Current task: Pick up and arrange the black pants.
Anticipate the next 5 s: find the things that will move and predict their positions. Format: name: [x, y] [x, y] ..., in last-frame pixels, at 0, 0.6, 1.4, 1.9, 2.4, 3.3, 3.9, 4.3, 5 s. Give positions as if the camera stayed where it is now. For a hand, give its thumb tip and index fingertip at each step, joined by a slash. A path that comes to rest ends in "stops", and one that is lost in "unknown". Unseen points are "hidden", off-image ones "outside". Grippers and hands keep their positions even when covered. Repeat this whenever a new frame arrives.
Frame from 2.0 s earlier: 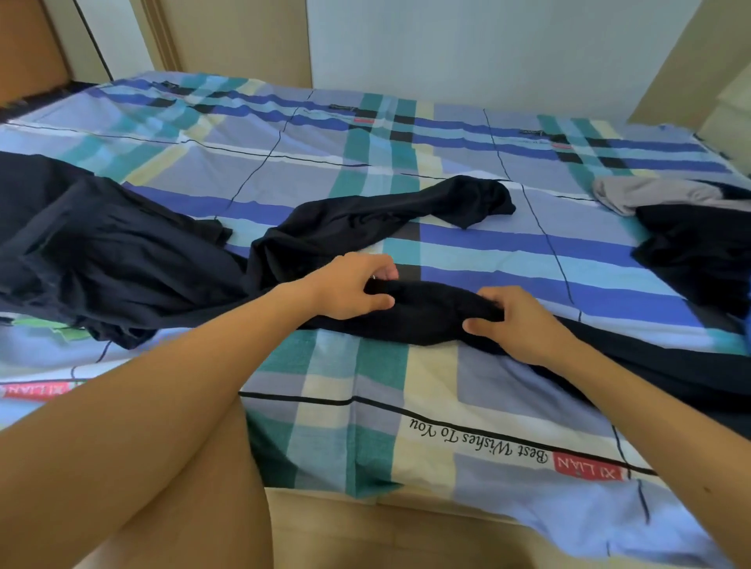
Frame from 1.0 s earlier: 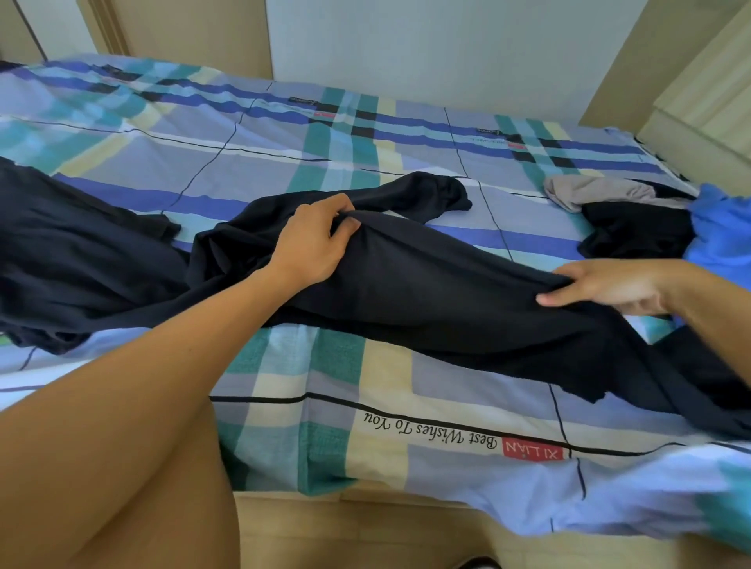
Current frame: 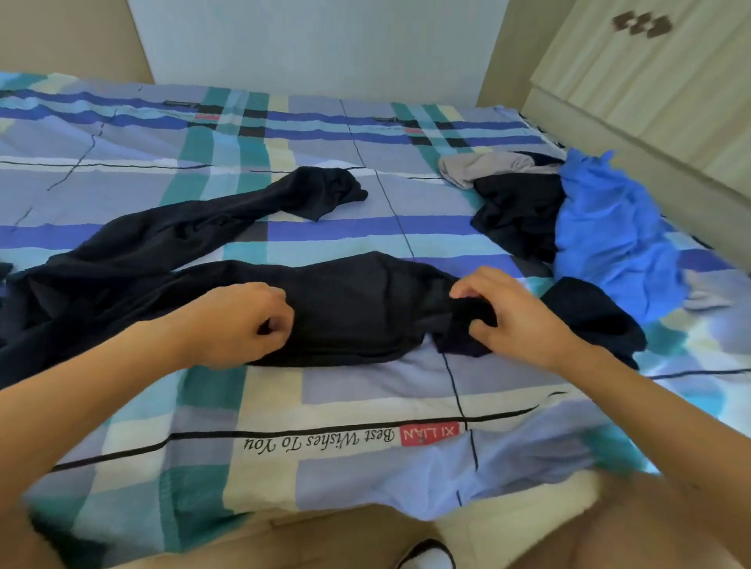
black pants: [205, 287] [309, 289] [394, 328] [326, 301] [268, 320] [197, 308] [258, 309] [293, 321] [323, 337]
left hand: [282, 335]/[272, 346] [459, 281]/[451, 273] [443, 257]/[431, 274] [472, 288]/[473, 270] [262, 240]/[260, 229] [184, 248]/[183, 247] [227, 285]/[221, 243] [265, 300]/[266, 283] [406, 288]/[400, 258]
right hand: [472, 329]/[454, 302] [587, 258]/[592, 265] [644, 230]/[625, 232] [647, 295]/[670, 263] [374, 274]/[376, 232] [297, 230]/[288, 226] [474, 255]/[453, 235] [462, 288]/[424, 253] [444, 260]/[479, 276]

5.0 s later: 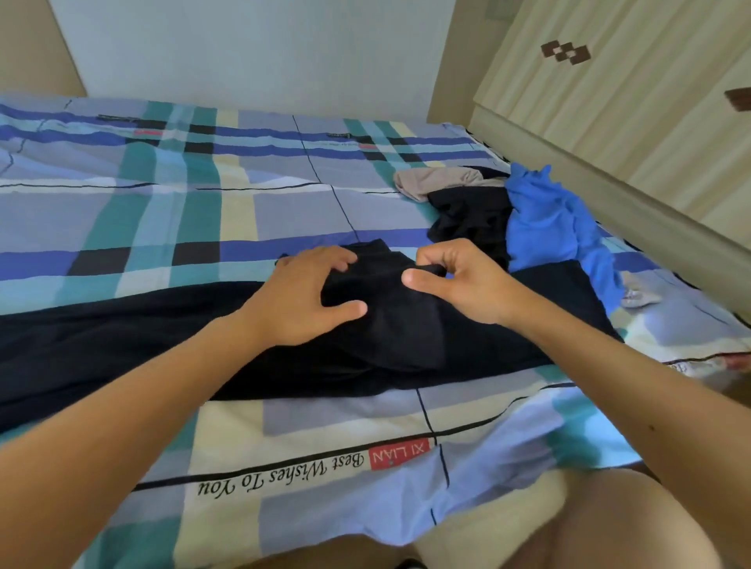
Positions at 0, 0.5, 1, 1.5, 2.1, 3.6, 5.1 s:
black pants: [282, 364] [324, 318] [378, 309] [409, 323] [333, 330] [268, 339] [371, 339]
left hand: [365, 306]/[358, 275] [362, 192]/[354, 219] [380, 205]/[366, 231] [427, 347]/[418, 321] [447, 417]/[445, 338] [352, 331]/[327, 314] [345, 354]/[336, 332]
right hand: [402, 276]/[436, 290] [513, 308]/[521, 305] [656, 253]/[633, 256] [578, 303]/[599, 304] [664, 290]/[670, 292] [468, 304]/[481, 295] [469, 276]/[491, 243]

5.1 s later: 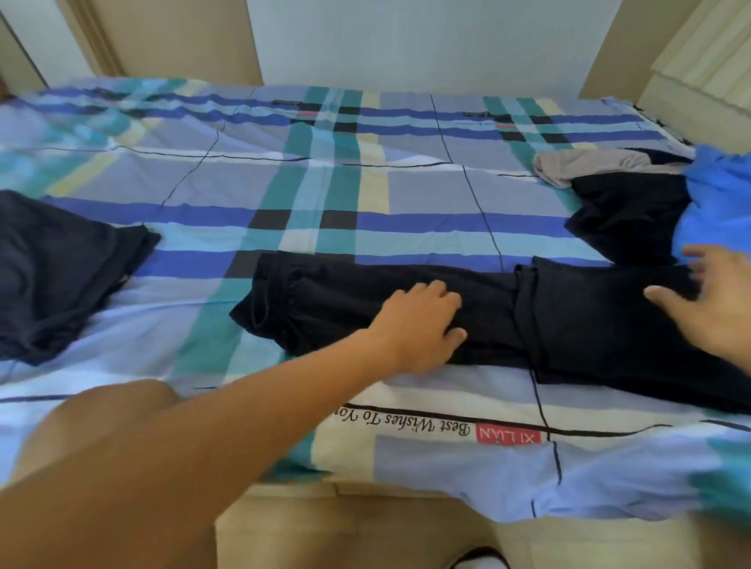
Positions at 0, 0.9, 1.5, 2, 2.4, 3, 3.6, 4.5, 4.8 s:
black pants: [493, 319] [573, 342] [631, 332] [610, 325] [446, 329] [421, 330] [413, 329] [439, 305] [407, 315]
left hand: [465, 328]/[456, 306] [545, 208]/[514, 148] [598, 338]/[590, 309] [523, 269]/[528, 226] [351, 293]/[312, 251] [322, 358]/[310, 322] [317, 368]/[306, 336] [486, 385]/[487, 330] [376, 182]/[399, 230]
right hand: [622, 270]/[658, 237] [636, 219]/[559, 228] [729, 355]/outside [735, 319]/[738, 316] [546, 347]/[558, 332] [318, 259]/[334, 263] [334, 232]/[348, 241] [542, 324]/[556, 309] [434, 244]/[470, 191]

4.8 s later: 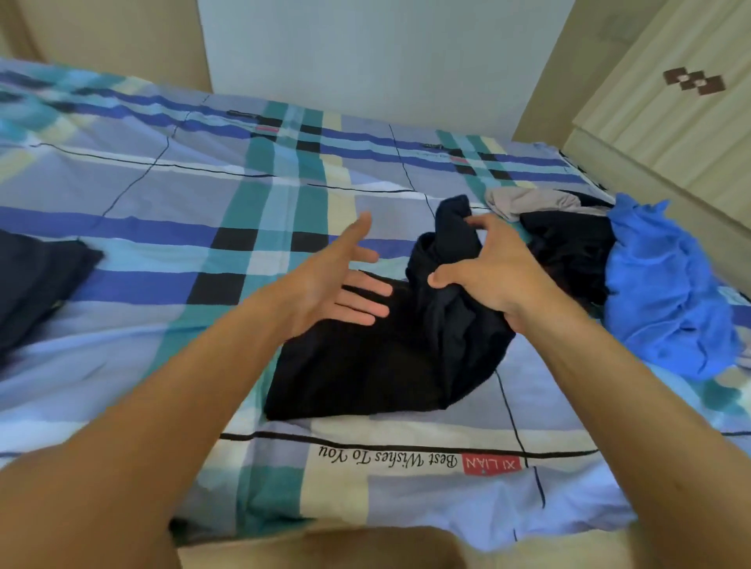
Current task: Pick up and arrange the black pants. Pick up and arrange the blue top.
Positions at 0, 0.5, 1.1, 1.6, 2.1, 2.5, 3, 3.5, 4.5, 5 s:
black pants: [393, 346] [344, 341] [346, 323] outside outside outside stops
blue top with drawstrings: [667, 291] [667, 291] [667, 291] [667, 291] [667, 291] [667, 291] [667, 291] [667, 291] [425, 311] [389, 330]
left hand: [371, 216]/[386, 261] [314, 292]/[277, 274] [328, 275]/[298, 267] outside outside outside [324, 228]/[316, 209] [486, 281]/[489, 263] [361, 252]/[355, 228] [264, 231]/[269, 221]
right hand: [425, 279]/[455, 228] [361, 306]/[366, 273] [369, 331]/[370, 284] outside outside outside/[36, 208] [343, 227]/[362, 194] [554, 295]/[585, 259] [431, 258]/[435, 228] [454, 275]/[464, 295]

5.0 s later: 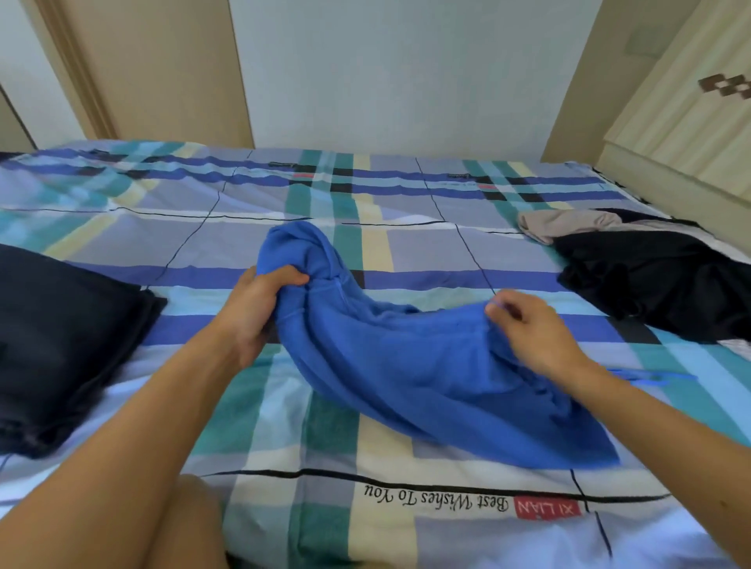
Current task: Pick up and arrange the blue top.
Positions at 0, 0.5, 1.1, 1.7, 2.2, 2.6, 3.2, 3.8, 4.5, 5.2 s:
blue top with drawstrings: [428, 364] [446, 311] [410, 332] [424, 340] [407, 361] [425, 335] [411, 337] [391, 324] [399, 351] [426, 335]
left hand: [308, 276]/[311, 266] [281, 239]/[281, 248] [505, 385]/[472, 360] [395, 279]/[387, 296] [405, 366]/[359, 331] [361, 296]/[376, 293] [384, 271]/[370, 299] [358, 262]/[391, 253] [289, 264]/[278, 265] [325, 279]/[281, 257]
right hand: [490, 306]/[502, 325] [582, 145]/[580, 175] [426, 252]/[427, 269] [487, 191]/[509, 221] [412, 331]/[407, 265] [461, 254]/[464, 267] [509, 190]/[485, 186] [387, 295]/[387, 273] [552, 288]/[571, 264] [519, 288]/[496, 292]

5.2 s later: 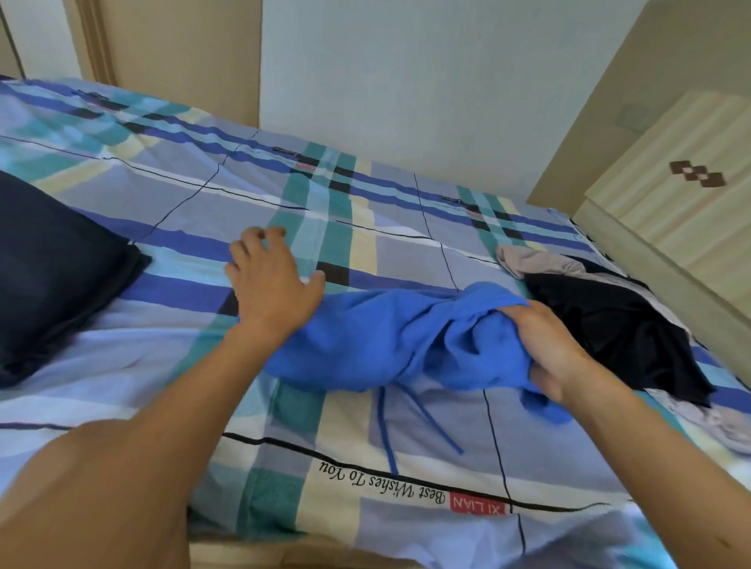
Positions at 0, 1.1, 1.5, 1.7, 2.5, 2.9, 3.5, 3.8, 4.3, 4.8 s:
blue top with drawstrings: [399, 338] [386, 361] [389, 354] [417, 368] [383, 361] [387, 359] [422, 314] [446, 309] [435, 296] [466, 57]
left hand: [318, 268]/[280, 240] [342, 272]/[348, 301] [340, 289]/[335, 272] [439, 334]/[437, 301] [374, 322]/[386, 290] [356, 322]/[340, 313] [403, 275]/[426, 245] [326, 224]/[345, 215] [335, 151]/[343, 161] outside
right hand: [490, 308]/[469, 309] [409, 371]/[407, 327] [420, 325]/[439, 327] [441, 296]/[437, 291] [443, 299]/[441, 304] [545, 277]/[536, 279] [506, 283]/[506, 279] [589, 296]/[600, 295] [582, 301]/[586, 301] [750, 1]/outside

